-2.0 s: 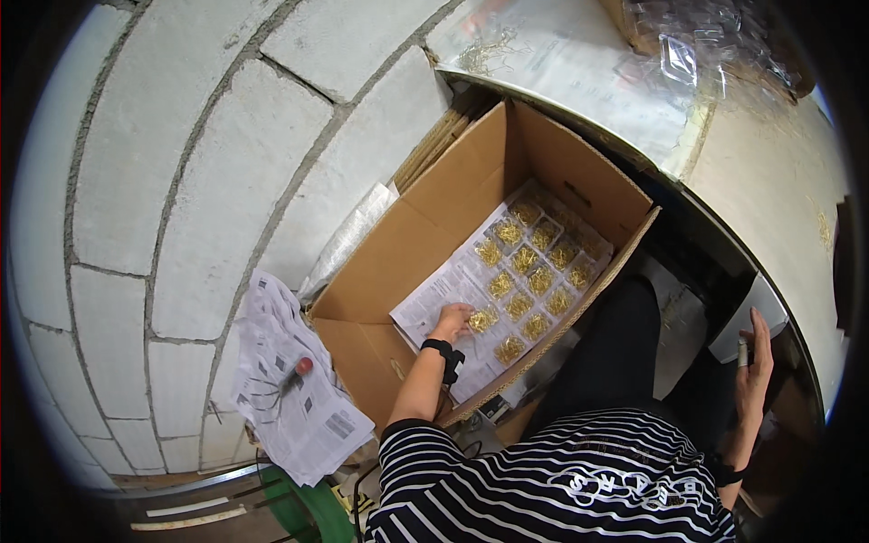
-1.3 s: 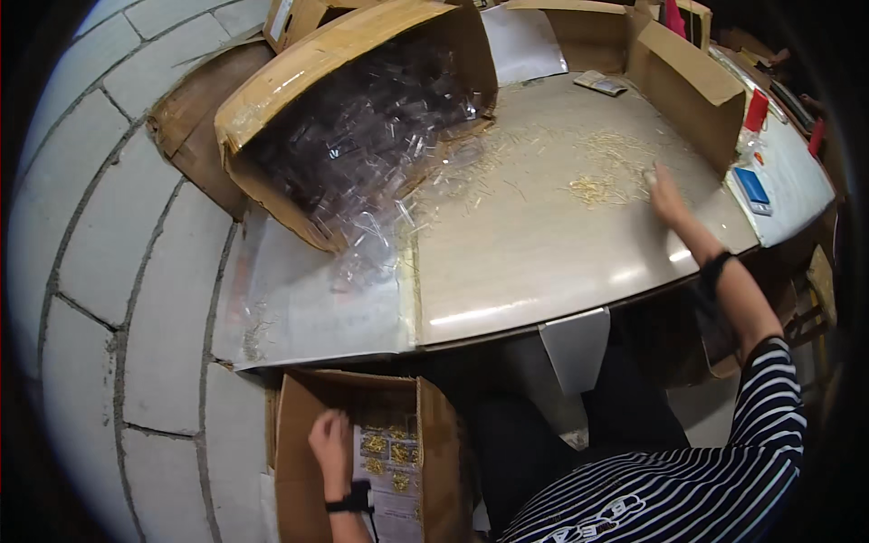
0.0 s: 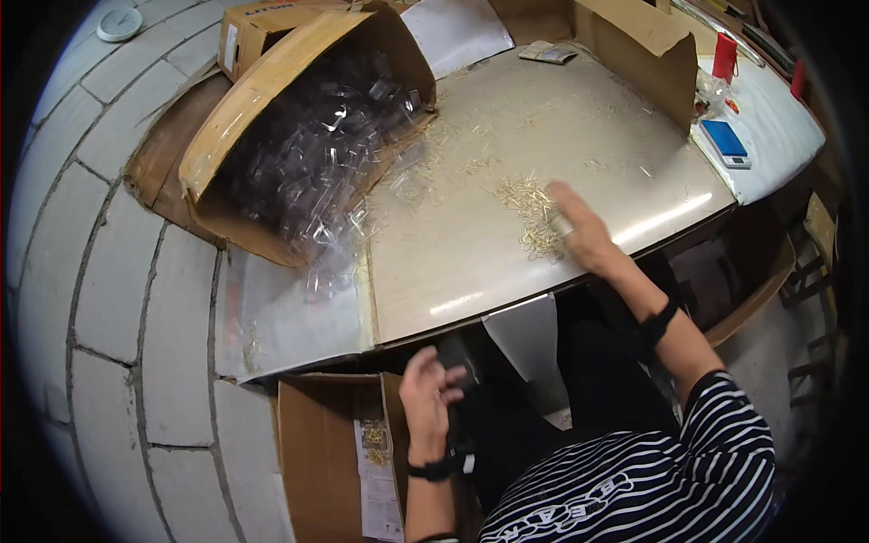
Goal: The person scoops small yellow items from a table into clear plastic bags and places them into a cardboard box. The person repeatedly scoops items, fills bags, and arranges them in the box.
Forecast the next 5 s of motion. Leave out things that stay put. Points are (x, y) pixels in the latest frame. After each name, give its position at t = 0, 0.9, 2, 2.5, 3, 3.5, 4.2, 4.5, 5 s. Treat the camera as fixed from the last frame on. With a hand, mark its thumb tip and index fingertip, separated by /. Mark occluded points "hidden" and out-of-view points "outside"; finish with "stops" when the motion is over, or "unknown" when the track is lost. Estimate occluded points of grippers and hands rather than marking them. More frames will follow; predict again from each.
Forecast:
clear plastic pin box: (455, 364) (549, 388) (552, 392) (529, 396) (524, 390) (540, 399) (525, 394) (510, 396) (319, 457)
bunch of gold pins: (534, 217) (547, 378) (549, 394) (525, 399) (522, 391) (538, 401) (522, 395) (503, 404) (319, 458)
left hand: (441, 369)/(433, 349) (523, 372)/(542, 368) (525, 373)/(545, 376) (507, 379)/(526, 375) (498, 383)/(513, 375) (512, 391)/(525, 383) (488, 389)/(509, 379) (477, 388)/(495, 379) (295, 457)/(305, 448)
right hand: (543, 224)/(544, 191) (573, 305)/(560, 277) (581, 373)/(567, 356) (539, 420)/(525, 386) (547, 389)/(533, 367) (546, 382)/(547, 382) (545, 387)/(540, 359) (525, 425)/(494, 397) (497, 381)/(460, 362)

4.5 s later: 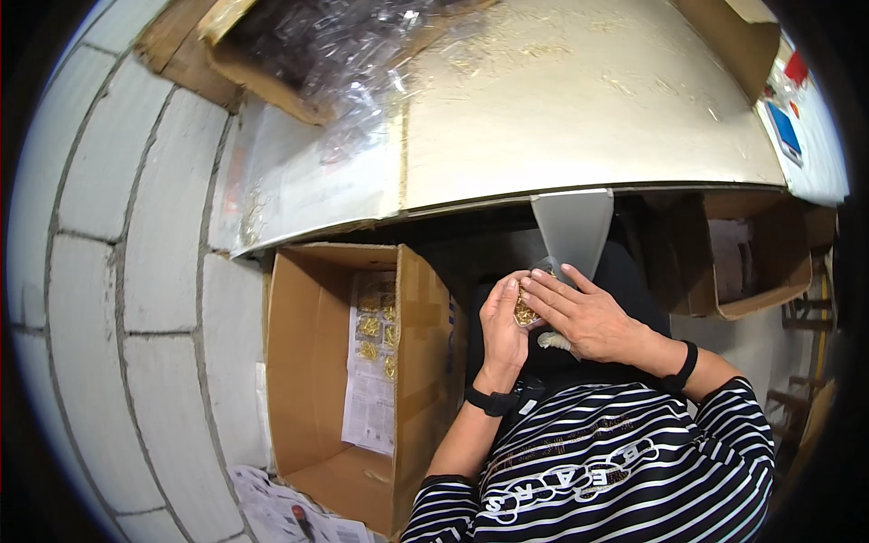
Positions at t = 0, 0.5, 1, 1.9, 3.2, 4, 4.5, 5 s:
clear plastic pin box: (534, 301) (291, 353) (397, 395) (386, 392) stops
clear plastic pin box: hidden hidden hidden hidden (497, 128) (531, 226) (543, 308) (568, 299)
bunch of gold pins: (527, 308) (291, 355) (397, 395) (386, 392) stops
bunch of gold pins: (535, 52) (535, 52) (535, 52) (535, 52) (606, 95) (622, 108) (573, 119) (566, 278)
left hand: (507, 282)/(528, 275) (283, 344)/(296, 333) (386, 393)/(390, 389) (303, 314)/(307, 312) (475, 124)/(467, 123) (501, 217)/(509, 201) (521, 277)/(541, 284) (550, 273)/(569, 278)
right hand: (552, 335)/(527, 295) (540, 272)/(508, 238) (558, 265)/(520, 235) (651, 50)/(666, 43) (599, 113)/(606, 87) (548, 201)/(544, 193) (568, 113)/(563, 88) (573, 197)/(569, 164)

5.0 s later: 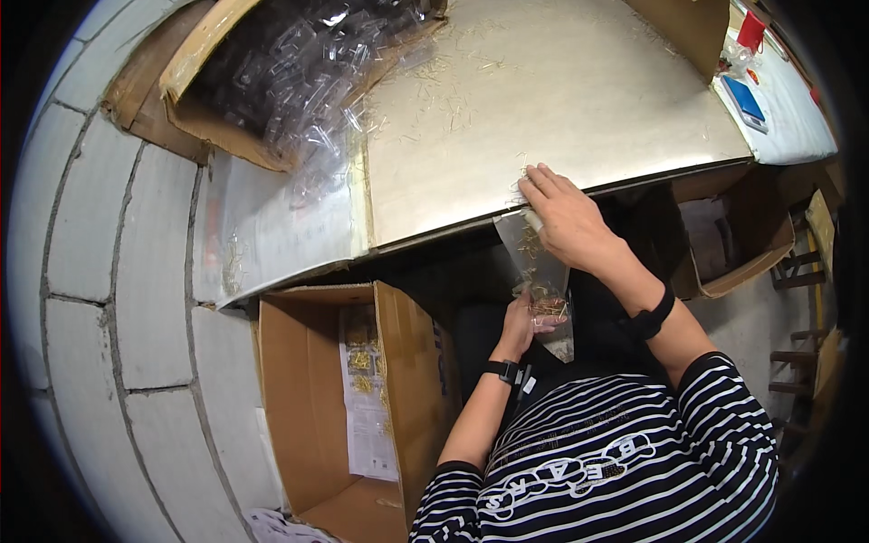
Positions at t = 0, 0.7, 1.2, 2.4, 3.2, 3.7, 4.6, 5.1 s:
clear plastic pin box: (549, 308) (549, 318) (532, 324) (550, 307) (534, 323) (534, 311) (544, 302) (545, 302)
bunch of gold pins: (540, 291) (547, 317) (532, 322) (550, 305) (530, 322) (532, 311) (544, 303) (545, 303)
left hand: (526, 287)/(547, 288) (520, 294)/(542, 296) (519, 310)/(527, 306) (528, 284)/(548, 286) (503, 289)/(531, 288) (515, 289)/(527, 280) (519, 292)/(531, 284) (524, 294)/(530, 284)
right hand: (535, 212)/(527, 180) (570, 309)/(549, 292) (439, 87)/(442, 66) (569, 295)/(550, 271) (547, 331)/(524, 299) (538, 328)/(526, 280) (564, 279)/(557, 275) (565, 284)/(576, 284)

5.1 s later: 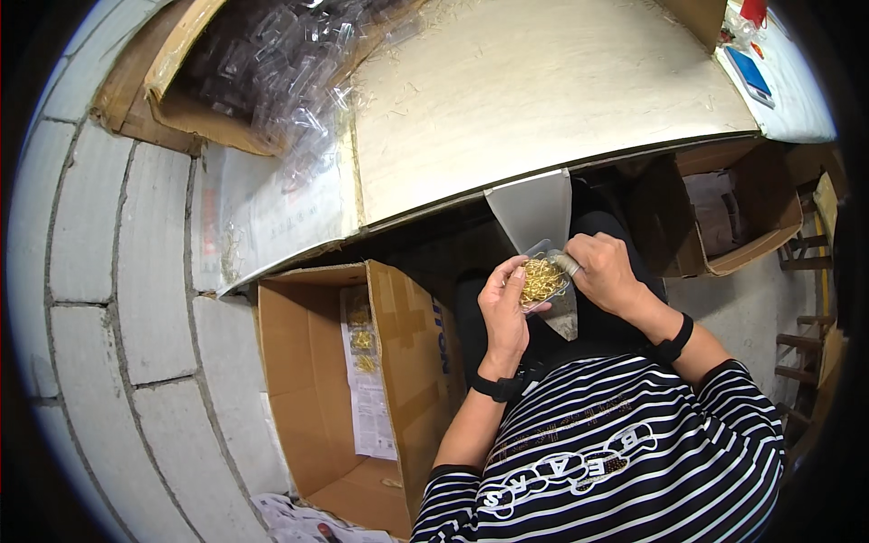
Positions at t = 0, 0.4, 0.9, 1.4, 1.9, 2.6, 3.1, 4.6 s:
clear plastic pin box: (543, 277) (545, 286) (523, 274) (530, 280) (527, 281) (522, 275) (529, 277) (341, 387)
bunch of gold pins: (542, 278) (546, 288) (523, 275) (530, 281) (527, 281) (522, 275) (529, 278) (341, 387)
left hand: (521, 269)/(527, 259) (525, 268)/(534, 259) (506, 266)/(509, 255) (516, 270)/(518, 257) (518, 271)/(522, 260) (518, 270)/(514, 256) (523, 270)/(524, 257) (326, 398)/(332, 390)
right hand: (564, 258)/(575, 258) (554, 261)/(558, 252) (556, 278)/(552, 260) (547, 267)/(543, 245) (553, 283)/(547, 271) (562, 290)/(551, 277) (563, 276)/(558, 266) (565, 230)/(525, 213)

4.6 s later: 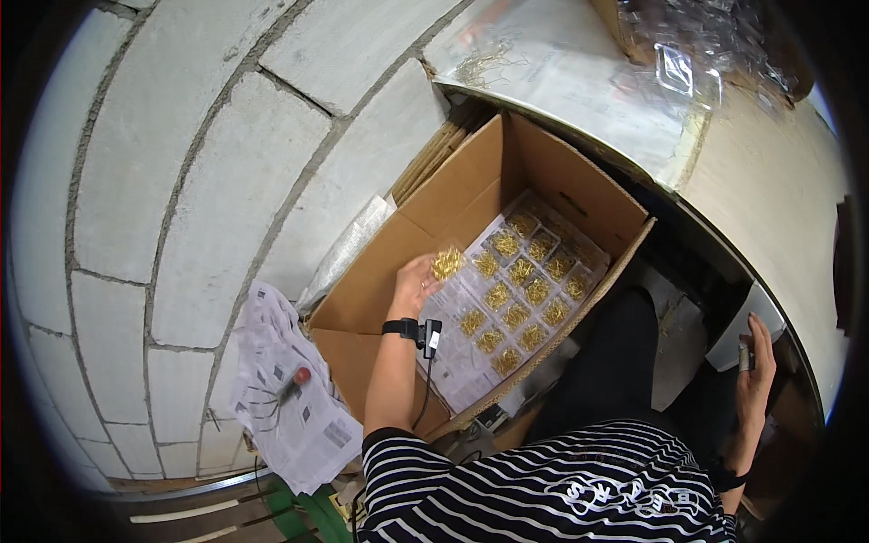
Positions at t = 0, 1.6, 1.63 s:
left hand: (425, 259)/(434, 257) (622, 165)/(621, 164) (635, 168)/(635, 167)
right hand: (748, 353)/(750, 317) (778, 121)/(781, 110) (772, 120)/(775, 108)

